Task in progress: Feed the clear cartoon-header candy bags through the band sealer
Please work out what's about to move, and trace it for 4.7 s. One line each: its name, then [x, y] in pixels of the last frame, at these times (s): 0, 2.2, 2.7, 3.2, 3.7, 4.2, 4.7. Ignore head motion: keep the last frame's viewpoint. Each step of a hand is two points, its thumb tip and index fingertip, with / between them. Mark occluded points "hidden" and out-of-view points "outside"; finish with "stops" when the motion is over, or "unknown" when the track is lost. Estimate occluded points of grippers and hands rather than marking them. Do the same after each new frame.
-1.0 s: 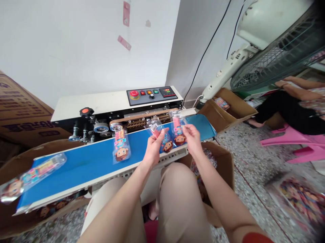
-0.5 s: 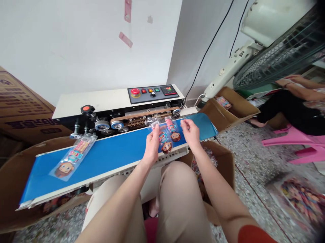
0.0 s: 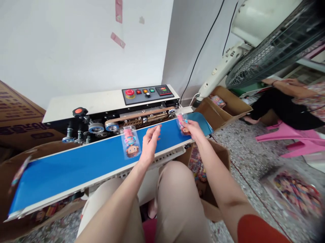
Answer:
left hand: [159, 128]/[161, 126] [174, 142]/[173, 142] [177, 143]/[176, 142] stops
right hand: [180, 120]/[183, 123] [192, 179]/[194, 179] [189, 174]/[191, 177] [193, 174]/[199, 171] [192, 174]/[199, 170] [191, 174]/[194, 172] [195, 175]/[197, 173]

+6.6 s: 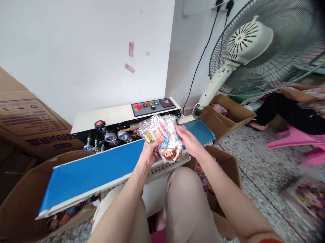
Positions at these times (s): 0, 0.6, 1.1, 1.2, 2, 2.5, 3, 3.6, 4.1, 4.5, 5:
clear cartoon candy bag: hidden hidden hidden hidden hidden [180, 129] [185, 132] [153, 143] [111, 156] [111, 156] hidden
clear cartoon candy bag: hidden hidden hidden hidden hidden hidden hidden [179, 128] [179, 134] [151, 141] [98, 153]
left hand: [166, 141]/[162, 135] [163, 143]/[159, 135] [164, 143]/[160, 135] [165, 143]/[160, 135] [165, 144]/[161, 136] [165, 144]/[161, 136] [161, 142]/[156, 133] [163, 142]/[158, 135] stops
right hand: [175, 131]/[172, 127] [176, 132]/[173, 132] [175, 135]/[181, 131] [175, 135]/[181, 130] [181, 130]/[183, 132] [188, 129]/[187, 130] [185, 124]/[186, 126] [183, 126]/[179, 129] [179, 125]/[181, 129] [175, 132]/[174, 135] [187, 126]/[185, 131]

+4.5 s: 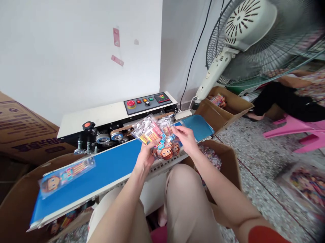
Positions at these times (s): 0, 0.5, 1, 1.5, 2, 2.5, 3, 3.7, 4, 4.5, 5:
bunch of clear cartoon candy bags: [157, 138] [156, 137] [155, 135] [154, 137] [157, 141] [161, 147] [159, 153] [161, 144] [160, 143] stops
clear cartoon candy bag: [147, 139] [90, 157] [90, 157] [90, 157] [90, 157] hidden hidden hidden hidden hidden hidden
clear cartoon candy bag: hidden [176, 130] [180, 129] [153, 141] [109, 160] [109, 160] hidden hidden hidden hidden hidden
clear cartoon candy bag: hidden hidden hidden [182, 128] [157, 141] [130, 154] [130, 154] hidden hidden hidden hidden
clear cartoon candy bag: hidden hidden hidden hidden hidden hidden hidden hidden [176, 136] [181, 128] [153, 140]
right hand: [172, 129]/[171, 132] [184, 123]/[182, 127] [180, 118]/[181, 121] [183, 125]/[182, 127] [176, 123]/[174, 124] [158, 151]/[162, 140] [157, 155]/[162, 143] [175, 132]/[170, 132] [181, 129]/[179, 132] [182, 117]/[180, 118] [172, 127]/[171, 131]

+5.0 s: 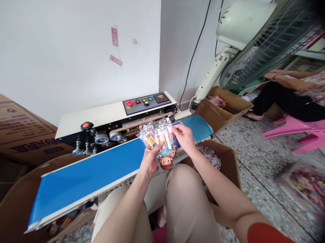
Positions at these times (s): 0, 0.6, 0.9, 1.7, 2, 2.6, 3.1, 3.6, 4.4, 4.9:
clear cartoon candy bag: [153, 140] [101, 163] [101, 163] hidden hidden hidden hidden hidden hidden hidden
clear cartoon candy bag: hidden [175, 130] [182, 127] [140, 145] [123, 153] [123, 153] hidden hidden hidden hidden
clear cartoon candy bag: hidden hidden hidden [171, 132] [184, 127] [147, 142] [106, 160] [106, 160] hidden hidden
clear cartoon candy bag: hidden hidden hidden hidden hidden [175, 134] [173, 134] [136, 148] [136, 148] hidden
clear cartoon candy bag: hidden hidden hidden hidden hidden hidden hidden [185, 129] [137, 148] [137, 148]
clear cartoon candy bag: hidden hidden hidden hidden hidden hidden hidden hidden [181, 130] [157, 140]
right hand: [171, 128]/[170, 131] [184, 120]/[182, 122] [183, 123]/[183, 123] [177, 123]/[173, 126] [184, 118]/[184, 123] [181, 123]/[180, 125] [174, 120]/[173, 122] [185, 120]/[185, 123] [182, 123]/[183, 126] [169, 130]/[168, 132]

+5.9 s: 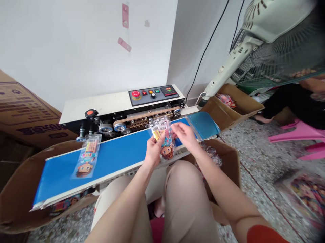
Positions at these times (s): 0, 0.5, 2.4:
bunch of clear cartoon candy bags: [162, 138] [162, 138] [178, 127]
clear cartoon candy bag: [167, 133] [128, 144] hidden
right hand: [173, 126]/[172, 128] [195, 116]/[196, 118] [183, 122]/[184, 123]

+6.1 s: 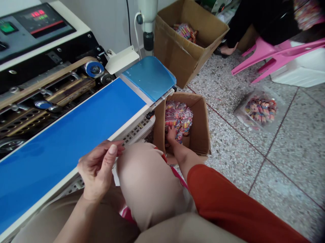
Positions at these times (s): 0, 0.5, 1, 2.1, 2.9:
bunch of clear cartoon candy bags: hidden hidden hidden [66, 139] [59, 139]
clear cartoon candy bag: hidden hidden hidden [92, 126] [122, 93]

